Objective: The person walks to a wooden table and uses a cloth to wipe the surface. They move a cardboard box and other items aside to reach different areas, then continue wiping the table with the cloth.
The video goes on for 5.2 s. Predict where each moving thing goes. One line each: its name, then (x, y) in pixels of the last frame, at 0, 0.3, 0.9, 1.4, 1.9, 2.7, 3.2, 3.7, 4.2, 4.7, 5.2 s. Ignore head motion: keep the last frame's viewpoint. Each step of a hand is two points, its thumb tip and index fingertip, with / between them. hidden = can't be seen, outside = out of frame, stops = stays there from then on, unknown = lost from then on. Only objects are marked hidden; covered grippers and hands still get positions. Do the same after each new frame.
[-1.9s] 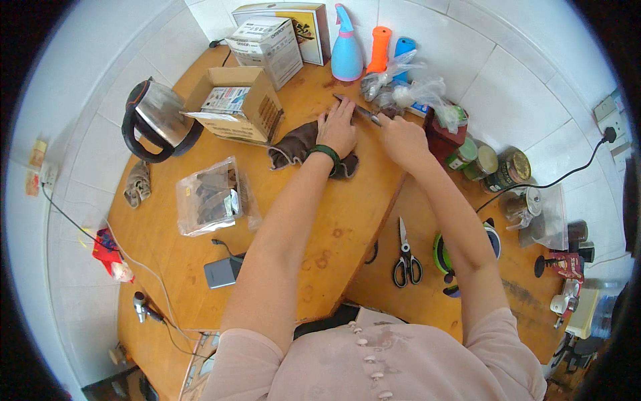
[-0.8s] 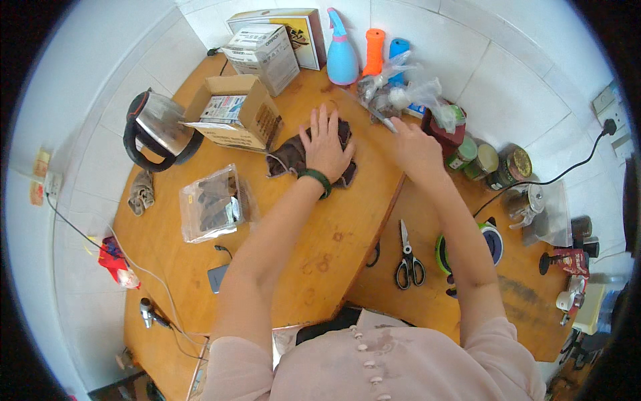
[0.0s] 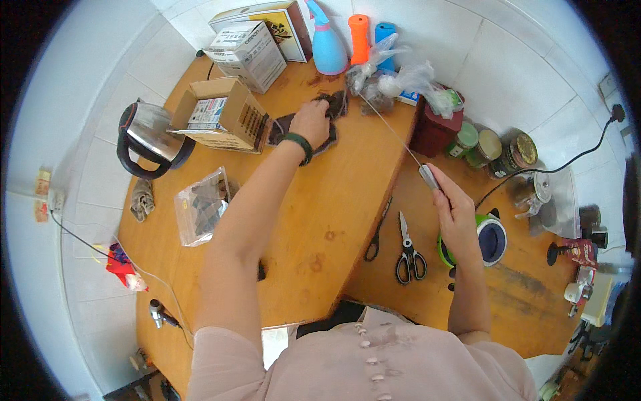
dark brown cloth: (312, 122) (319, 194) (329, 183) (329, 183) (323, 157) (326, 144) (321, 145) (323, 145) (334, 153) (339, 161) (334, 187)
long steel knife: (403, 143) (422, 152) (443, 144) (446, 152) (434, 155) (396, 127) (396, 123) (396, 122) (414, 134) (387, 141) (393, 132)
bunch of knotted clear plastic bags: (391, 80) (391, 80) (395, 74) (287, 62) (288, 70) stops
left hand: (326, 119)/(325, 107) (323, 180)/(322, 169) (395, 85)/(378, 62) (293, 70)/(268, 49) (331, 135)/(341, 123) (356, 126)/(372, 107) (357, 126)/(377, 108) (358, 124)/(376, 107) (371, 143)/(385, 126) (348, 174)/(355, 149) (329, 193)/(346, 177)
right hand: (437, 192)/(432, 169) (452, 200)/(449, 178) (465, 201)/(464, 176) (466, 202)/(465, 178) (456, 199)/(456, 177) (410, 146)/(412, 133) (412, 144)/(413, 131) (412, 144)/(414, 133) (433, 163)/(435, 146) (409, 160)/(407, 149) (416, 150)/(415, 142)

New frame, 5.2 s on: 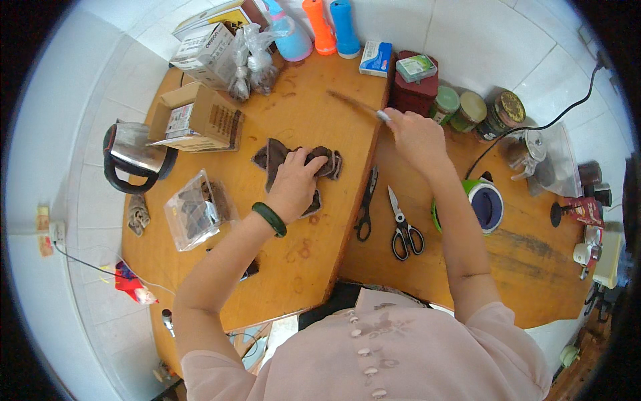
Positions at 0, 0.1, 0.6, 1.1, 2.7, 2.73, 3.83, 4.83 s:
left hand: (309, 178)/(323, 160) (310, 182)/(324, 162) (312, 189)/(326, 166) stops
right hand: (391, 121)/(390, 114) (388, 121)/(389, 115) (393, 121)/(391, 117) (390, 113)/(390, 111) (397, 112)/(396, 108) (397, 112)/(396, 109) (403, 109)/(399, 105) (402, 109)/(401, 107)

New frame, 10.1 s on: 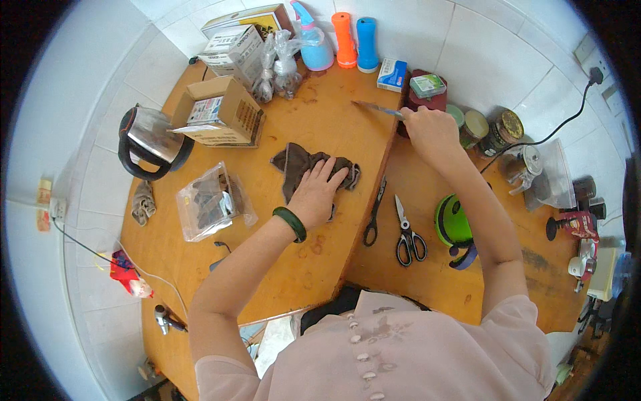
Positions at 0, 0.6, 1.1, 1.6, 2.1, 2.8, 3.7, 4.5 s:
dark brown cloth: (311, 174) (311, 174) (312, 173) (313, 171) (314, 169) (318, 160) (313, 139) (316, 174)
long steel knife: (387, 110) (385, 111) (386, 113) (386, 113) (412, 123) (436, 156) (415, 156) (418, 162)
right hand: (410, 119)/(411, 117) (412, 120)/(412, 117) (411, 121)/(411, 117) (411, 122)/(412, 120) (441, 147)/(438, 132) (462, 190)/(460, 169) (443, 191)/(441, 171) (444, 192)/(443, 173)

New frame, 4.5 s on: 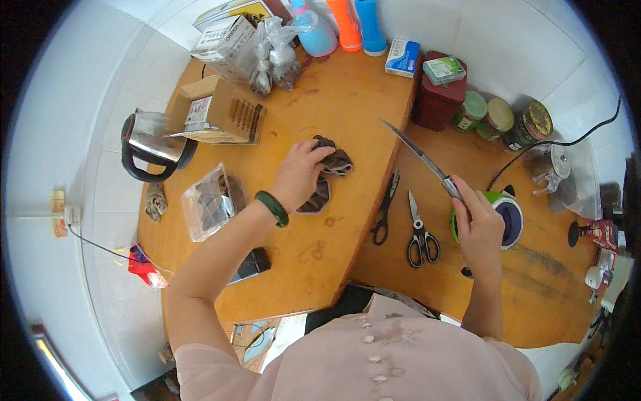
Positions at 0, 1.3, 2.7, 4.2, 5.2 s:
dark brown cloth: (320, 170) (309, 212) stops
long steel knife: (430, 163) (343, 135) (318, 111) (317, 109) (542, 374)
left hand: (319, 161)/(328, 142) (332, 176)/(327, 135) (326, 141)/(318, 108) (326, 138)/(317, 107) (368, 346)/(384, 329)
right hand: (458, 200)/(458, 178) (373, 158)/(370, 142) (342, 113)/(343, 109) (343, 108)/(349, 109) (521, 370)/(520, 370)

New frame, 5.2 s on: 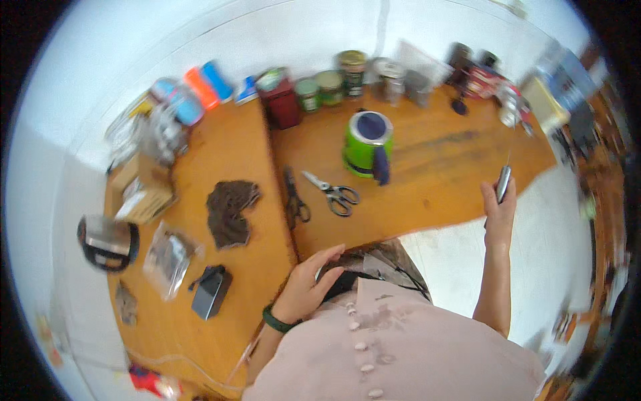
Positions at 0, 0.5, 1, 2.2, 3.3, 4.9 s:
long steel knife: (508, 162) (616, 278) hidden (506, 268) (485, 257) hidden
left hand: (341, 272)/(342, 251) (419, 309)/(421, 296) (473, 320)/(460, 297) outside (360, 334)/(349, 328) unknown
right hand: (488, 181)/(490, 184) (609, 280)/(619, 275) (617, 252)/(619, 251) (502, 272)/(502, 269) (487, 273)/(484, 270) unknown

